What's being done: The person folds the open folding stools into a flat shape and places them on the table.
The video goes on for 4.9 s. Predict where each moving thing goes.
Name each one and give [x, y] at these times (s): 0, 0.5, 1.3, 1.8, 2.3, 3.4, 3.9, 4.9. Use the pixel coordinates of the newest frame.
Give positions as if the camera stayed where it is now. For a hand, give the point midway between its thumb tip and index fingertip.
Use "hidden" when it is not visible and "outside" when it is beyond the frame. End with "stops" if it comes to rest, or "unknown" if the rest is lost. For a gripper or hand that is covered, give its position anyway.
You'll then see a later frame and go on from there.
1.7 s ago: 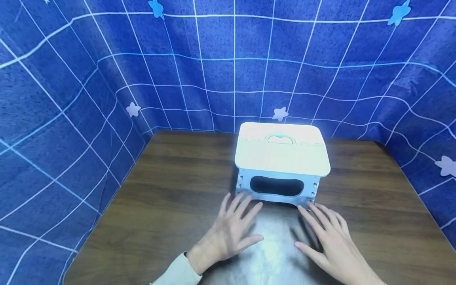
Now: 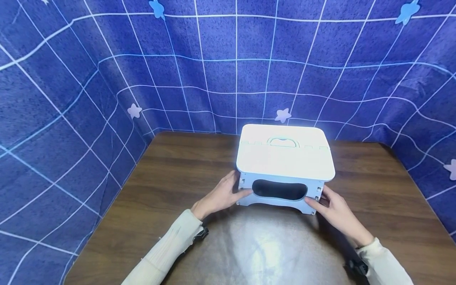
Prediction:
left hand: [244, 177] [245, 180] [248, 193] [240, 183] [243, 178] [243, 177] [243, 177] [241, 183]
right hand: [302, 192] [302, 193] [295, 199] [310, 195] [314, 188] [314, 187] [313, 188] [314, 192]

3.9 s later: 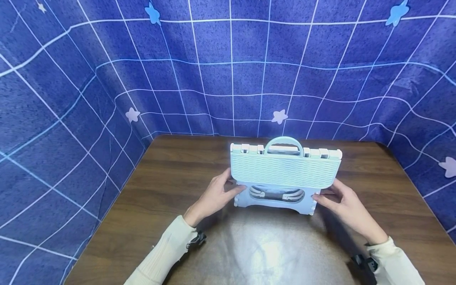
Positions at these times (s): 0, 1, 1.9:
light blue folding stool: [282, 176] [280, 176] [276, 185]
left hand: [240, 178] [237, 184] [238, 189]

